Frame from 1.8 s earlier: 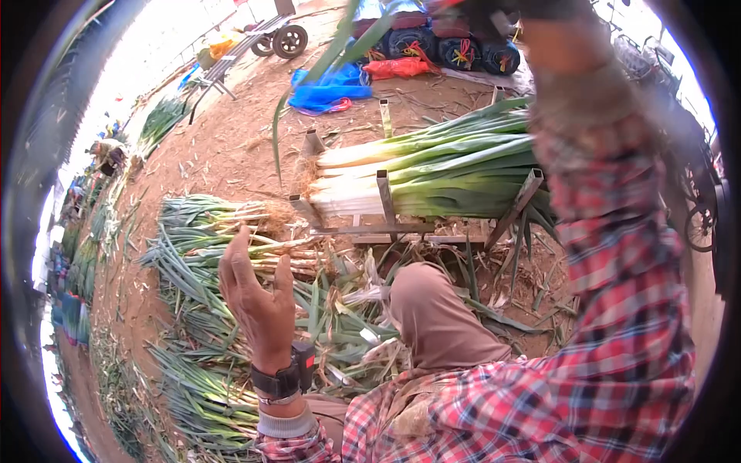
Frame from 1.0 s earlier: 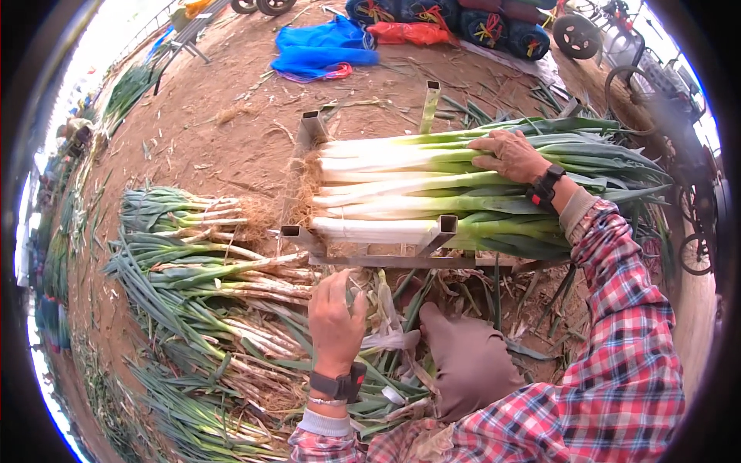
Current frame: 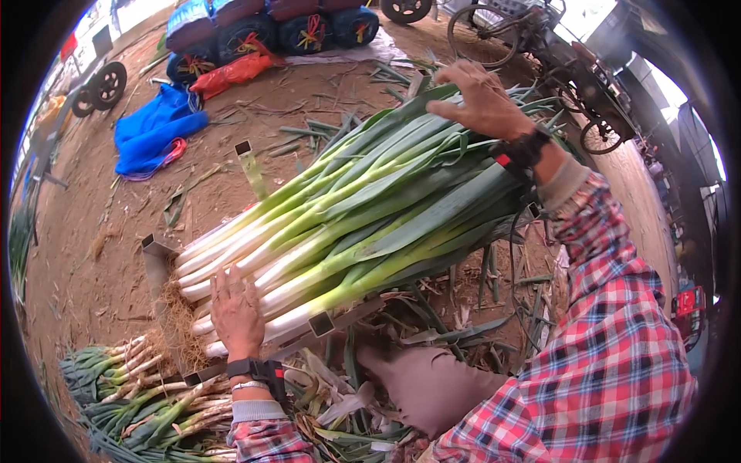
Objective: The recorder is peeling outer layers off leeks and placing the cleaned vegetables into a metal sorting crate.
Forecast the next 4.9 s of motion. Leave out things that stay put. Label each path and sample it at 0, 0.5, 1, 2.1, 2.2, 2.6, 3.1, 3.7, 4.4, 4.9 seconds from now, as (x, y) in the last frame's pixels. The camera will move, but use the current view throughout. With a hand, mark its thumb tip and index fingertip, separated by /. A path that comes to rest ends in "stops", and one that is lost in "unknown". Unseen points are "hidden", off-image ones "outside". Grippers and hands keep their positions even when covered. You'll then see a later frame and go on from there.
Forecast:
left hand: (249, 286)/(231, 269) (252, 286)/(233, 268) (265, 272)/(247, 254) outside outside outside outside outside outside outside
right hand: (425, 120)/(435, 92) (424, 109)/(419, 98) (489, 125)/(455, 91) outside outside outside outside outside outside outside

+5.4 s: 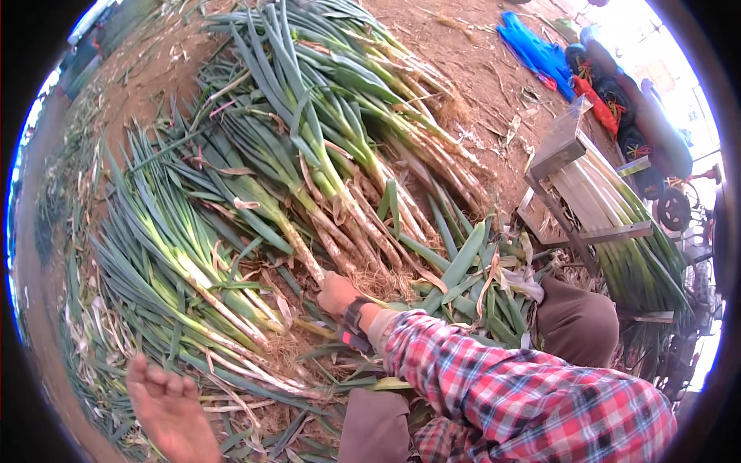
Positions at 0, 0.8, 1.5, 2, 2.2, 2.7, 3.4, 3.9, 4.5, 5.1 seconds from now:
thick leek with a curved stem: (281, 222) (535, 405) (640, 453) (608, 460) outside outside outside (600, 459) outside hidden
narrow green leek leaf: hidden hidden hidden (628, 387) (564, 308) hidden hidden hidden hidden hidden
broad green leek leaf with sheath: hidden hidden hidden hidden hidden hidden hidden (656, 351) (558, 400) (549, 358)
left hand: (145, 392)/(147, 348) (491, 354)/(472, 332) unknown
right hand: (324, 290)/(323, 277) (588, 426)/(586, 406) (632, 447)/(632, 426) (583, 458)/(579, 447) (546, 403)/(546, 385) (593, 462)/(627, 436) outside/(603, 462) (609, 456)/(600, 445) (567, 459)/(565, 443) outside

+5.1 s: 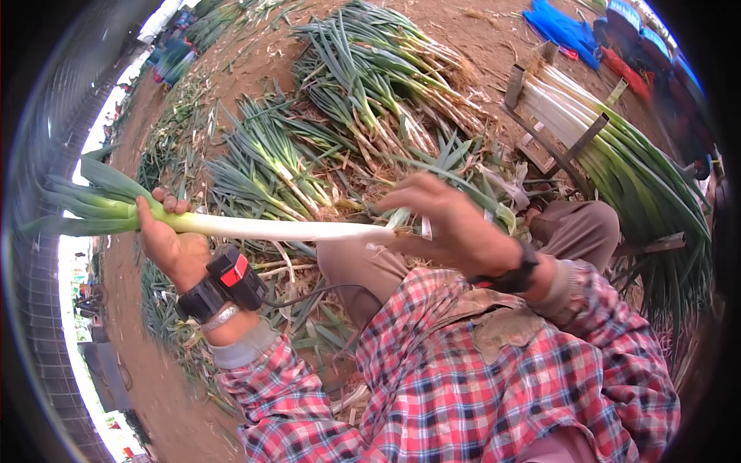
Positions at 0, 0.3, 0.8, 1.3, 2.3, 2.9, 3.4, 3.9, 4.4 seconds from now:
thick leek with a curved stem: (197, 223) (215, 232) (224, 254) (227, 249) (217, 268) (243, 250) (186, 207) (368, 47) (662, 107)
left hand: (141, 196)/(156, 192) (156, 211)/(167, 202) (165, 216)/(173, 233) (171, 223)/(185, 231) (145, 251)/(149, 238) (172, 232)/(179, 227) (146, 174)/(161, 202) (406, 111)/(379, 78) (569, 80)/(575, 41)
right hand: (398, 242)/(384, 209) (375, 243)/(375, 233) (375, 259)/(379, 245) (386, 262)/(390, 252) (413, 244)/(416, 241) (451, 226)/(435, 215) (494, 210)/(485, 181) (485, 72)/(462, 24) (666, 118)/(661, 108)

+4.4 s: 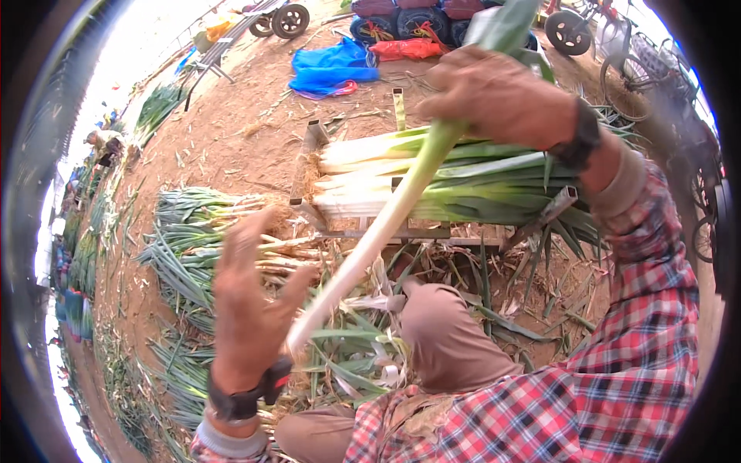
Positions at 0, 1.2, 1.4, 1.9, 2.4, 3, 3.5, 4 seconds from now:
thick leek with a curved stem: (434, 150) (412, 167) (422, 163) stops
small bunch of unpeeled leeks: hidden hidden (216, 305) (241, 329) (228, 326) (230, 336) (229, 306) (223, 307)
left hand: (302, 272)/(271, 213) (377, 213)/(364, 200) (352, 289)/(351, 274) (273, 344)/(274, 350) (271, 331)/(272, 333) (277, 330)/(272, 332) (278, 335)/(272, 340) (267, 327)/(270, 330)
right hand: (456, 117)/(441, 114) (433, 157)/(422, 140) (441, 142)/(429, 127) (299, 255)/(293, 248) (262, 326)/(269, 319) (256, 312)/(256, 296) (253, 300)/(255, 288) (249, 300)/(251, 290)

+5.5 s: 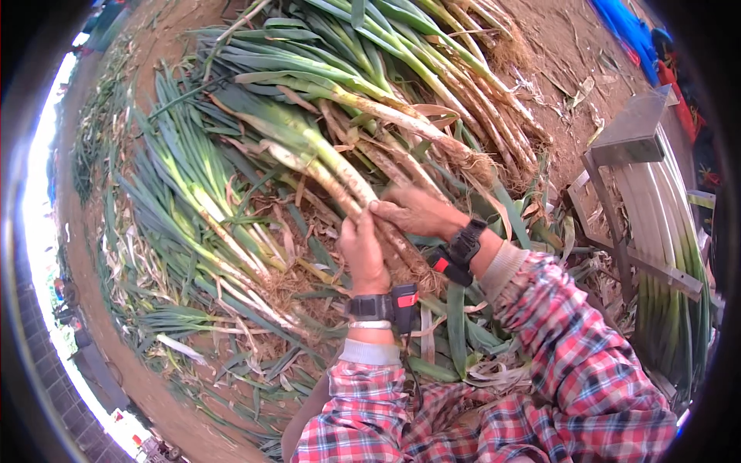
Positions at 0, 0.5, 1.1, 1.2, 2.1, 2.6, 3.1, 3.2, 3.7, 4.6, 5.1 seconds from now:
small thin unpeeled leek: (307, 166) (296, 205) (160, 334) (167, 331) hidden hidden hidden hidden outside stops
thick leek with fanned leaves: (324, 150) (336, 168) (427, 343) (442, 389) outside outside outside outside outside outside outside
left hand: (360, 212)/(366, 209) (349, 256)/(356, 255) (185, 401)/(205, 388) (209, 398)/(221, 385) unknown
right hand: (374, 200)/(385, 198) (390, 239)/(409, 245) (510, 404)/(495, 390) (521, 432)/(504, 415) outside unknown

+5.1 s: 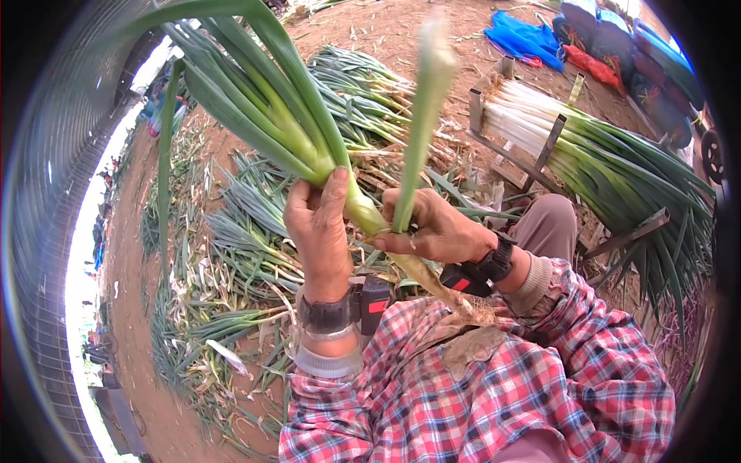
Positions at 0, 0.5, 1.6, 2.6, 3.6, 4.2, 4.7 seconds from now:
thick leek with fanned leaves: (353, 203) (340, 208) (197, 256) (277, 241) (284, 241) (291, 242) (306, 239)
yellow-tipped leek leaf: (423, 122) (451, 105) (425, 262) hidden hidden (455, 263) (455, 263)
left hand: (336, 173)/(331, 164) (315, 179)/(327, 157) (145, 245)/(163, 222) (243, 219)/(246, 210) (250, 221)/(247, 213) (260, 219)/(260, 210) (279, 213)/(302, 206)
right hand: (376, 251)/(393, 231) (372, 243)/(381, 229) (482, 261)/(476, 248) (326, 275)/(327, 261) (382, 250)/(378, 236) (368, 290)/(371, 280) (402, 319)/(403, 308)

